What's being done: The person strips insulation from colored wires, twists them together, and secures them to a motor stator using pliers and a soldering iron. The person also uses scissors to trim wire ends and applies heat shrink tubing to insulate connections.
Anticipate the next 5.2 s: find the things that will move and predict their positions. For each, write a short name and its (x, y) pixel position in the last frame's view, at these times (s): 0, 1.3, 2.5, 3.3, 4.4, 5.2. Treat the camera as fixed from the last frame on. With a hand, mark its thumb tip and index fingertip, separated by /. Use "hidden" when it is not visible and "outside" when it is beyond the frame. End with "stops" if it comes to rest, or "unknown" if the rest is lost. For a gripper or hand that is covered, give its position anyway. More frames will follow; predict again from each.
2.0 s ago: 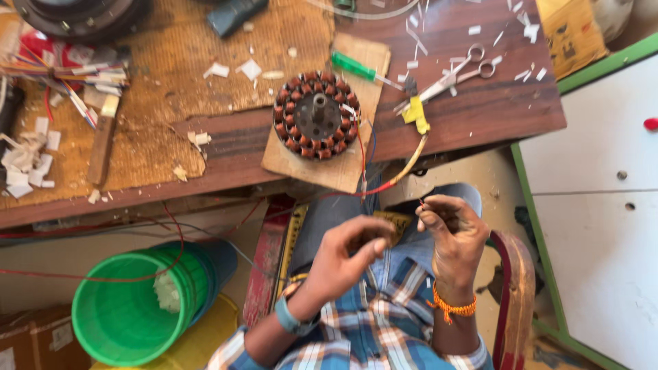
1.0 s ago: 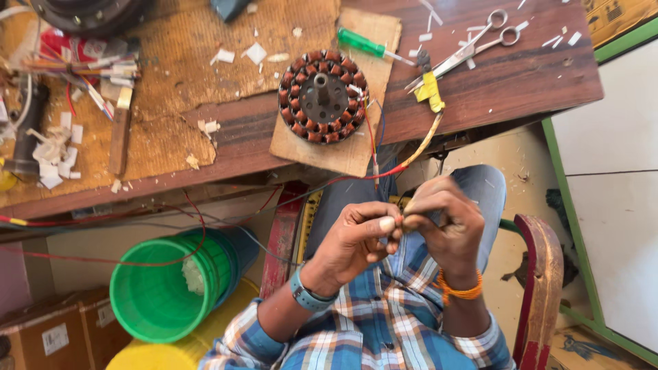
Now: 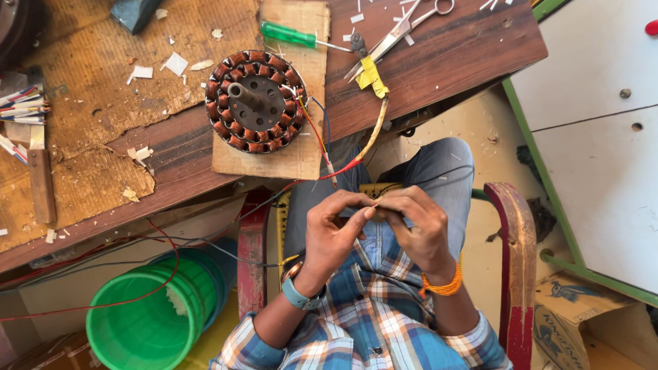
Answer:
thin black wire: (380, 191) (377, 191) (389, 202) (383, 199) (363, 190) (365, 185)
left hand: (370, 211)/(372, 203) (378, 218)/(374, 208) (379, 226)/(378, 212) (379, 229)/(376, 221) (385, 228)/(381, 218) (375, 220)/(378, 217)
right hand: (378, 210)/(384, 200) (394, 220)/(389, 219) (388, 221)/(390, 219) (388, 223)/(391, 221) (391, 223)/(395, 217) (394, 212)/(394, 208)

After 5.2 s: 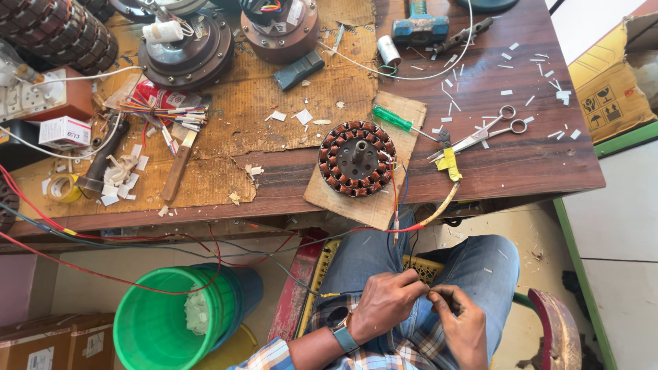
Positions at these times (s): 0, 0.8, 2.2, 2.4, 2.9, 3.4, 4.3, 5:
thin black wire: (411, 259) (414, 259) (426, 275) (427, 277) (421, 281) (416, 282) (417, 263) (411, 268)
left hand: (416, 294)/(420, 291) (428, 303)/(433, 289) (419, 302)/(422, 289) (419, 302)/(423, 292) (416, 308)/(410, 302) (405, 287)/(402, 284) (424, 308)/(426, 301) (425, 307)/(430, 296)
right hand: (432, 294)/(432, 291) (446, 305)/(438, 300) (425, 306)/(428, 301) (423, 305)/(429, 302) (420, 311)/(424, 305) (440, 315)/(435, 314) (438, 305)/(441, 301) (450, 315)/(442, 315)

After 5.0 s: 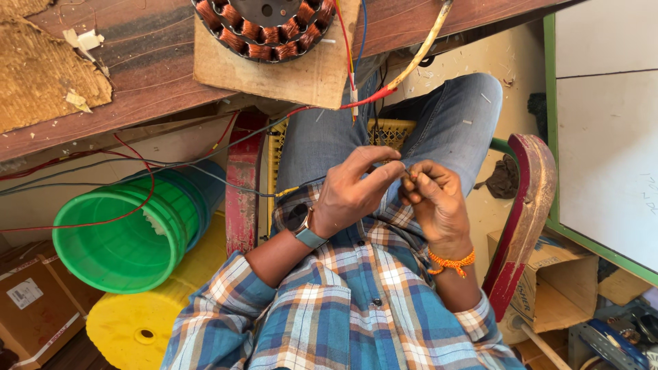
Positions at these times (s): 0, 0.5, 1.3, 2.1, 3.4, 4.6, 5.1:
thin black wire: (376, 132) (393, 133) (401, 139) (386, 139) (387, 136) (386, 136) (393, 130)
left hand: (395, 175)/(401, 164) (395, 169)/(396, 155) (385, 174)/(386, 161) (381, 169)/(382, 156) (394, 186)/(393, 179) (390, 174)/(393, 166) (392, 167)/(393, 155)
right hand: (422, 175)/(413, 176) (410, 168)/(404, 170) (393, 170)/(396, 167) (398, 170)/(390, 169) (395, 181)/(407, 175) (402, 180)/(404, 175) (399, 171)/(398, 167)

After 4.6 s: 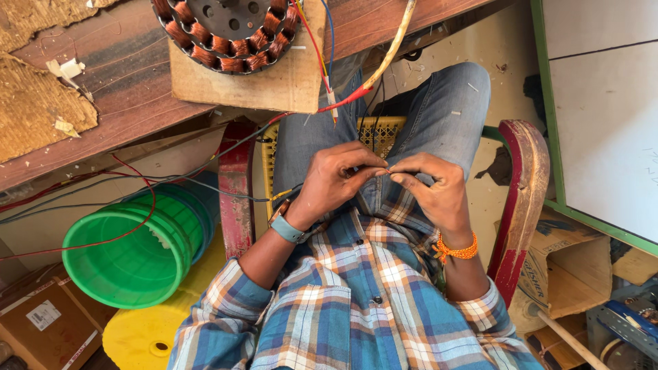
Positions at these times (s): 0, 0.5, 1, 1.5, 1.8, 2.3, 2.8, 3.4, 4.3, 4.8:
thin black wire: (374, 134) (380, 128) (423, 129) (422, 124) (419, 120) (412, 124) (398, 95) (376, 123) (375, 129) (378, 131)
right hand: (395, 176)/(397, 170) (391, 168)/(390, 163) (393, 174)/(394, 166) (386, 168)/(388, 164) (383, 173)/(385, 168) (383, 189)/(379, 185) (406, 156)/(404, 155) (397, 157)/(408, 158) (392, 164)/(401, 160) (389, 177)/(397, 154)

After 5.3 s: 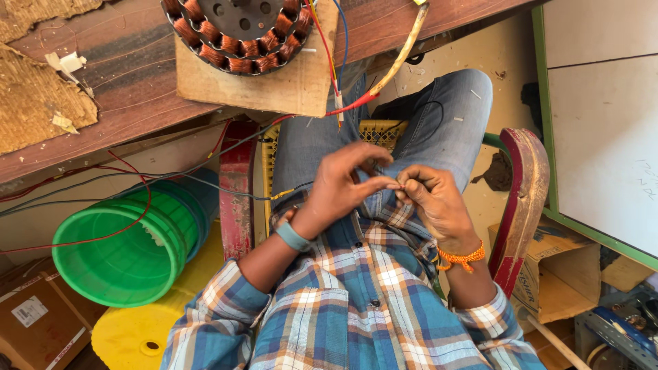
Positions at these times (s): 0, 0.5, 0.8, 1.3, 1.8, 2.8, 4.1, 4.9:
thin black wire: (413, 139) (425, 133) (420, 130) (425, 137) (424, 139) (404, 160) (396, 146) (409, 137)
dark wire with yellow tape band: (282, 193) (284, 195) (287, 192) (285, 192) (304, 192) (273, 197) (279, 191) (272, 189)
left hand: (392, 181)/(388, 159) (388, 166)/(391, 152) (387, 173)/(388, 163) (384, 174)/(382, 168) (382, 173)/(384, 146) (398, 163)/(399, 162) (381, 160)/(382, 149) (381, 171)/(382, 159)
right hand: (409, 183)/(398, 184) (397, 164)/(396, 159) (392, 173)/(398, 167) (389, 173)/(394, 168) (400, 167)/(390, 164) (413, 156)/(420, 155) (402, 161)/(397, 164) (387, 172)/(395, 166)

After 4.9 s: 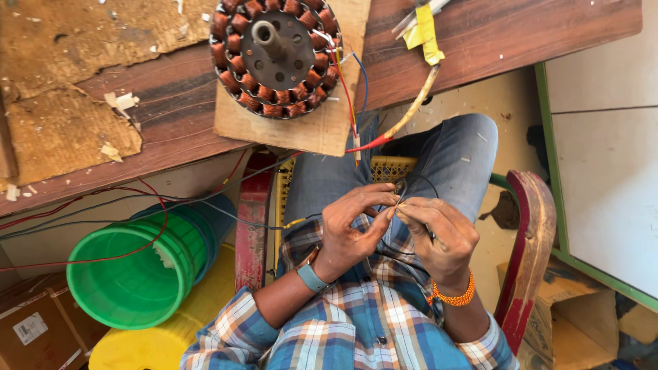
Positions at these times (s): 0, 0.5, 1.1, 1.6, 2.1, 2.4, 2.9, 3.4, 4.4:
thin black wire: (419, 178) (394, 185) (423, 179) (409, 202) (412, 190) (412, 186) hidden hidden hidden
dark wire with yellow tape band: (294, 223) (288, 228) (326, 230) (306, 227) (299, 226) (291, 236) (250, 281) stops
yellow-taped soldering tool with red lead: (429, 43) (429, 43) (429, 43) (429, 43) (429, 43) (429, 43) (429, 43) (405, 86) hidden
left hand: (392, 208)/(394, 197) (386, 199)/(385, 185) (410, 216)/(407, 197) (402, 205)/(402, 199) (400, 211)/(401, 203) (394, 216)/(406, 207) (323, 191)/(323, 184) (341, 188)/(338, 181) (367, 178)/(359, 164)
right hand: (398, 209)/(406, 204) (393, 194)/(399, 191) (421, 199)/(414, 202) (413, 198)/(418, 196) (410, 213)/(418, 208) (416, 211)/(415, 219) (394, 147)/(396, 141) (387, 144)/(374, 127) (387, 161)/(391, 147)

